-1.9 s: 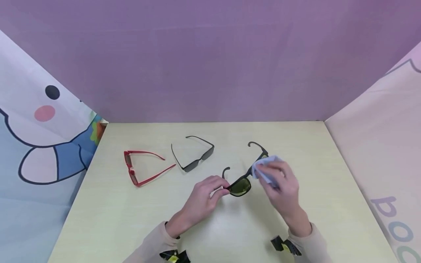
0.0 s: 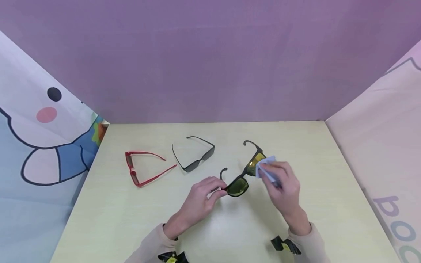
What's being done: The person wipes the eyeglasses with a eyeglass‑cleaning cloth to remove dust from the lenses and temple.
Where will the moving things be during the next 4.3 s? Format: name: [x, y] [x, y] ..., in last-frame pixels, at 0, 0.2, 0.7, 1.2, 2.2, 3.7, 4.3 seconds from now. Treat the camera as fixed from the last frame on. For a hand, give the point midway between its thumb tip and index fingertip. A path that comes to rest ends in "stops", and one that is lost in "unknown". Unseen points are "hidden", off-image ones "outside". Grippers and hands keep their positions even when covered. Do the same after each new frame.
black sunglasses with yellow mirrored lenses: [245, 174] [245, 175] [246, 175] [245, 174] [245, 167] [244, 160] [245, 162]
light blue cleaning cloth: [266, 169] [270, 168] [274, 166] [272, 167] [255, 183] [237, 172] [235, 171]
left hand: [227, 192] [226, 193] [227, 193] [227, 193] [227, 186] stops
right hand: [262, 170] [265, 168] [269, 165] [268, 166] [251, 181] [230, 172] [232, 171]

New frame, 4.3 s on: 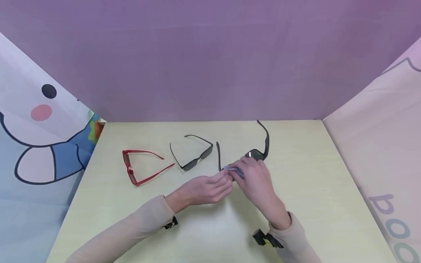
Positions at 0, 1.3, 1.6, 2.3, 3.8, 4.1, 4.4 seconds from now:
black sunglasses with yellow mirrored lenses: [244, 161] [244, 160] [245, 164] [243, 166] [243, 175] stops
light blue cleaning cloth: [234, 170] [235, 169] [237, 174] [236, 175] [258, 159] [252, 167] [254, 166]
right hand: [230, 170] [231, 169] [228, 176] [229, 176] [252, 157] [249, 164] [251, 165]

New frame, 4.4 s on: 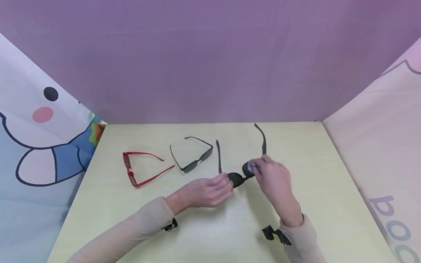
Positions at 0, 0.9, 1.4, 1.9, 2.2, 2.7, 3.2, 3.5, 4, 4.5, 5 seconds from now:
black sunglasses with yellow mirrored lenses: [244, 178] [245, 179] [245, 180] [246, 181] [245, 181] [246, 179] [243, 174] [242, 174] [243, 172] [248, 166] [234, 154]
light blue cleaning cloth: [254, 167] [255, 166] [255, 168] [255, 169] [251, 173] [258, 167] [255, 163] [250, 168] [258, 159] [267, 171] [249, 182]
right hand: [251, 166] [252, 166] [252, 167] [252, 168] [248, 171] [255, 167] [255, 164] [248, 167] [256, 157] [264, 167] [243, 176]

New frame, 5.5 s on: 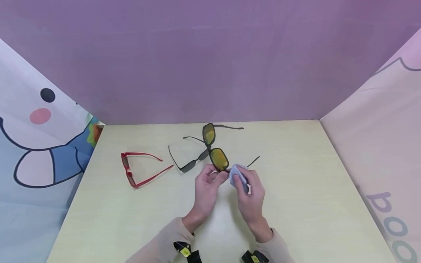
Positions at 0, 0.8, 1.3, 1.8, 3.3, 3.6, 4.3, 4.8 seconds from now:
light blue cleaning cloth: [239, 178] [239, 174] [238, 176] [247, 171] [249, 173] [242, 176] [243, 172] [262, 161]
left hand: [225, 171] [219, 168] [222, 169] [222, 169] [225, 175] [224, 173] [218, 167] [215, 171]
right hand: [234, 172] [237, 170] [236, 171] [244, 166] [246, 172] [237, 174] [240, 169] [258, 158]

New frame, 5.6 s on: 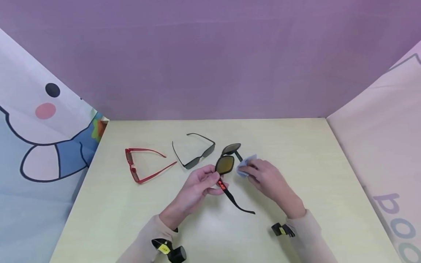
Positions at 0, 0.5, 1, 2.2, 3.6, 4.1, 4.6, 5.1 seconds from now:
black sunglasses with yellow mirrored lenses: [224, 156] [230, 160] [239, 166] [227, 159] [232, 160] [237, 164] [242, 169] [233, 158]
light blue cleaning cloth: [245, 166] [247, 161] [252, 156] [248, 172] [251, 166] [254, 165] [252, 168] [253, 176]
left hand: [221, 178] [227, 181] [235, 190] [225, 182] [230, 187] [233, 190] [236, 195] [230, 186]
right hand: [242, 171] [242, 168] [247, 166] [246, 173] [246, 164] [248, 162] [251, 163] [253, 171]

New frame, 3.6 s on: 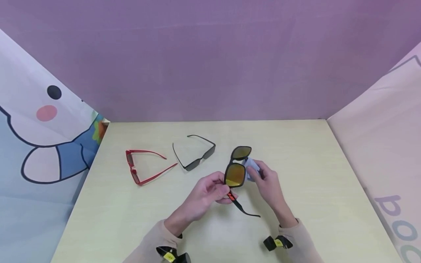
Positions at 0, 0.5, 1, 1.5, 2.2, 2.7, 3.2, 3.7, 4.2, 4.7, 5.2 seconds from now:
black sunglasses with yellow mirrored lenses: [233, 161] [238, 165] [242, 171] [233, 159] [246, 157] [256, 158] [250, 161] [247, 164] stops
light blue cleaning cloth: [251, 168] [254, 167] [252, 170] [254, 178] [270, 186] [270, 190] [268, 193] [267, 192] [274, 179] [268, 179] hidden
left hand: [231, 189] [234, 192] [237, 197] [230, 188] [236, 182] [237, 167] [229, 161] [227, 161] [227, 163] [221, 171] unknown
right hand: [247, 165] [248, 163] [251, 165] [254, 173] [272, 182] [272, 186] [269, 188] [268, 188] [274, 182] [270, 188] unknown

